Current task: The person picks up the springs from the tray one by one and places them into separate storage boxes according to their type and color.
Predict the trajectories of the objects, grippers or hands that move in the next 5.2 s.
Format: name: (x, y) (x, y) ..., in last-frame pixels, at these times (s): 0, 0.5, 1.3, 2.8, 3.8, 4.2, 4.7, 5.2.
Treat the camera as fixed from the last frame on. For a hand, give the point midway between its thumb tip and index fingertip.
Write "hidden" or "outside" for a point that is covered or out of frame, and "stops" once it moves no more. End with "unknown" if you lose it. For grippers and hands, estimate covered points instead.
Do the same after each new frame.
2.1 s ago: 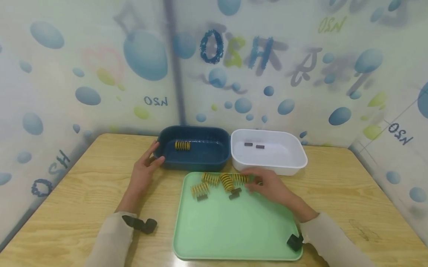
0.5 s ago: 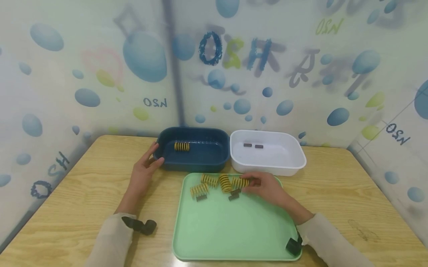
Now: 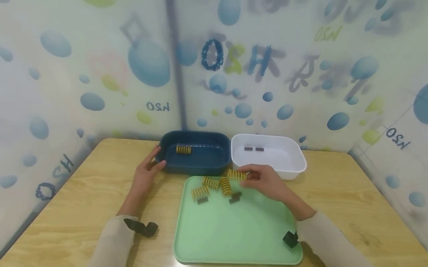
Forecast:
yellow coil spring: (237, 175) (222, 163) (205, 152) (195, 151) (196, 152) (196, 152) (197, 145) (197, 145)
right hand: (235, 178) (220, 166) (203, 153) (195, 154) (195, 154) (196, 154) (202, 145) (225, 167)

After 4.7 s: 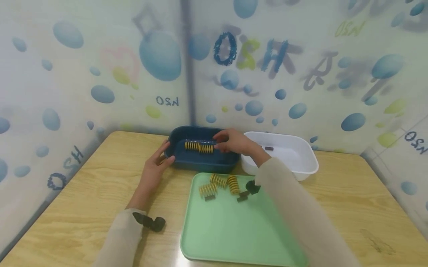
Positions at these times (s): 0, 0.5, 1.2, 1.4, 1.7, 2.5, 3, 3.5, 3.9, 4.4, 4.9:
right hand: (211, 143) (235, 166) (243, 186) (242, 189) (243, 189) (241, 191) (243, 190) stops

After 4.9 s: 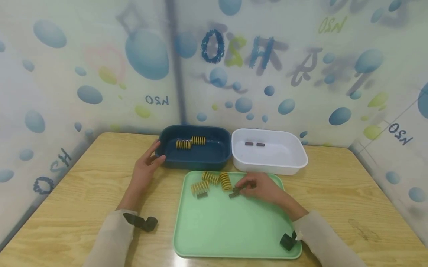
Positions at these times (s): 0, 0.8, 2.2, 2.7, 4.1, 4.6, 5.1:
small dark spring: (237, 189) (240, 181) (247, 147) (244, 144) (240, 150) stops
right hand: (236, 190) (238, 182) (244, 148) (240, 145) (238, 152) stops

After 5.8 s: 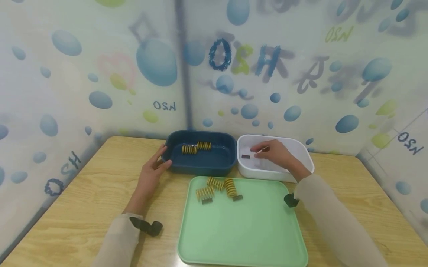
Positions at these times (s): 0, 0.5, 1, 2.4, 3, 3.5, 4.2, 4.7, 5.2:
yellow coil spring: (230, 188) (230, 188) (230, 188) (231, 185) (232, 185) (233, 183) (235, 183) stops
right hand: (250, 153) (251, 156) (243, 174) (228, 187) (232, 184) (231, 187) (232, 185) stops

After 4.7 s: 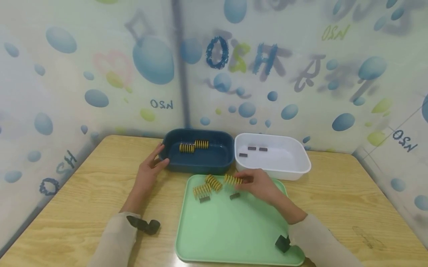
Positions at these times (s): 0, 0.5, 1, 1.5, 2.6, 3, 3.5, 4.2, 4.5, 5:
yellow coil spring: (233, 179) (232, 179) (230, 173) (226, 169) (211, 155) (208, 153) (205, 149) stops
right hand: (231, 182) (229, 181) (227, 176) (223, 170) (208, 156) (205, 154) (202, 150) stops

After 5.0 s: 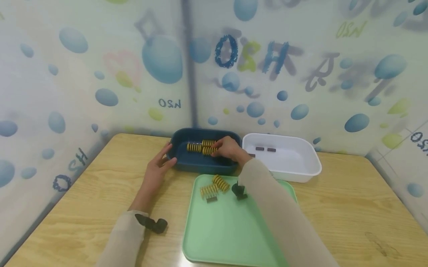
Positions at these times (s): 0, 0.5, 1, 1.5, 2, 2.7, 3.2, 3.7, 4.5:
right hand: (208, 151) (208, 152) (207, 152) (208, 152) (209, 146) (222, 149) (232, 166) (238, 181) (238, 194)

